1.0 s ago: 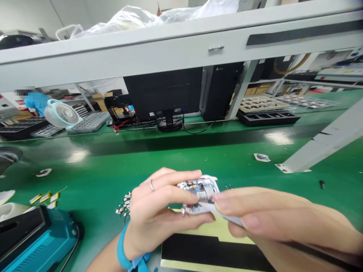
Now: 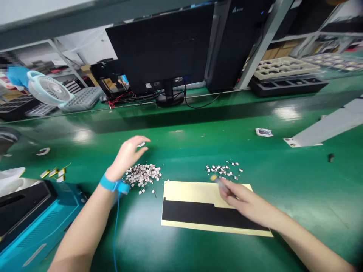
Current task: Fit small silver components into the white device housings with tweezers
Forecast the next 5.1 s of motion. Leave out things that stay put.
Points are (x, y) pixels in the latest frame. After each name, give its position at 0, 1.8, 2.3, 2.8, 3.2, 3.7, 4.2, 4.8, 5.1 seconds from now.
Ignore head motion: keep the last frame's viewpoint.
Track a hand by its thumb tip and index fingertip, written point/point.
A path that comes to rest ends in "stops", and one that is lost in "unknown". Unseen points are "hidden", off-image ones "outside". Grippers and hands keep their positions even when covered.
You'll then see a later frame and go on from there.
white device housing with circuit board: (141, 144) (124, 143) stops
metal tweezers with yellow end: (220, 184) hidden (200, 210) (219, 182) (216, 185) (211, 187) (212, 186) (220, 189) (254, 152)
left hand: (150, 150)/(152, 145) (198, 184)/(207, 184) (199, 183)/(202, 184) (199, 186)/(202, 179) (200, 187)/(204, 181) (201, 188)/(205, 184) (202, 193)/(208, 186) (202, 188)/(205, 186) (193, 175)/(196, 170)

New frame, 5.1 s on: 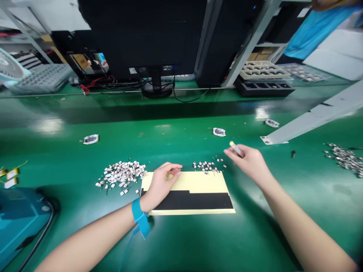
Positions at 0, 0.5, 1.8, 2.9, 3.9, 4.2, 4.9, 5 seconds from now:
white device housing with circuit board: (219, 131) (211, 134) (187, 181) (186, 183) (183, 180) (184, 182) stops
metal tweezers with yellow end: (237, 149) (217, 130) (225, 188) (225, 195) (220, 187) (221, 187) (219, 182) (219, 183)
left hand: (180, 172)/(183, 167) (177, 174)/(178, 160) (189, 190)/(188, 170) (190, 193)/(184, 188) (186, 191)/(182, 188) (187, 193)/(182, 191) stops
right hand: (224, 148)/(230, 152) (210, 141)/(216, 139) (203, 193)/(205, 189) (204, 197)/(203, 189) (205, 190)/(203, 181) (204, 189)/(204, 185) (206, 186)/(208, 185) (206, 186)/(207, 185)

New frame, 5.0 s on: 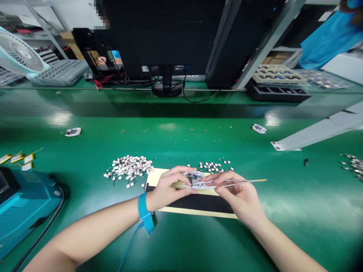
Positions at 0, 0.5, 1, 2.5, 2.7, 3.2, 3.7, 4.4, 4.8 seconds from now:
metal tweezers with yellow end: (229, 184) (230, 186) (229, 184) (233, 196) (234, 197) (237, 199) stops
right hand: (214, 186)/(216, 185) (212, 186)/(214, 187) (212, 187)/(216, 185) (212, 196)/(212, 199) (212, 196)/(214, 199) (214, 198)/(214, 199) stops

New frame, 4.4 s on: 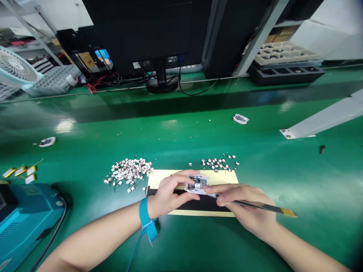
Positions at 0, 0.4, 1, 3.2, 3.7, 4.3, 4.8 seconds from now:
white device housing with circuit board: (197, 184) (196, 185) (197, 185) (100, 138) stops
white device housing with circuit board: (240, 119) (240, 119) (240, 119) hidden hidden (191, 180) (190, 183)
metal tweezers with yellow end: (244, 203) (244, 204) (245, 200) hidden hidden (220, 184) (237, 177)

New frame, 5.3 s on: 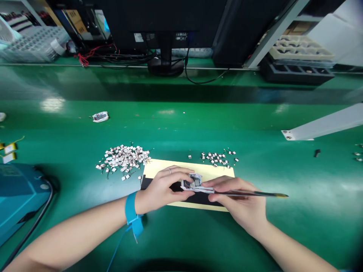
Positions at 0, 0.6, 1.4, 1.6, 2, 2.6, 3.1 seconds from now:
left hand: (194, 194)/(193, 184) (194, 196)/(184, 195) (194, 196)/(189, 195) (193, 197)/(190, 194) (194, 197)/(189, 189) stops
right hand: (209, 198)/(217, 193) (203, 198)/(207, 192) (204, 196)/(210, 192) (205, 192)/(213, 188) (206, 198)/(212, 194) (206, 200)/(208, 198) (208, 199)/(210, 200)

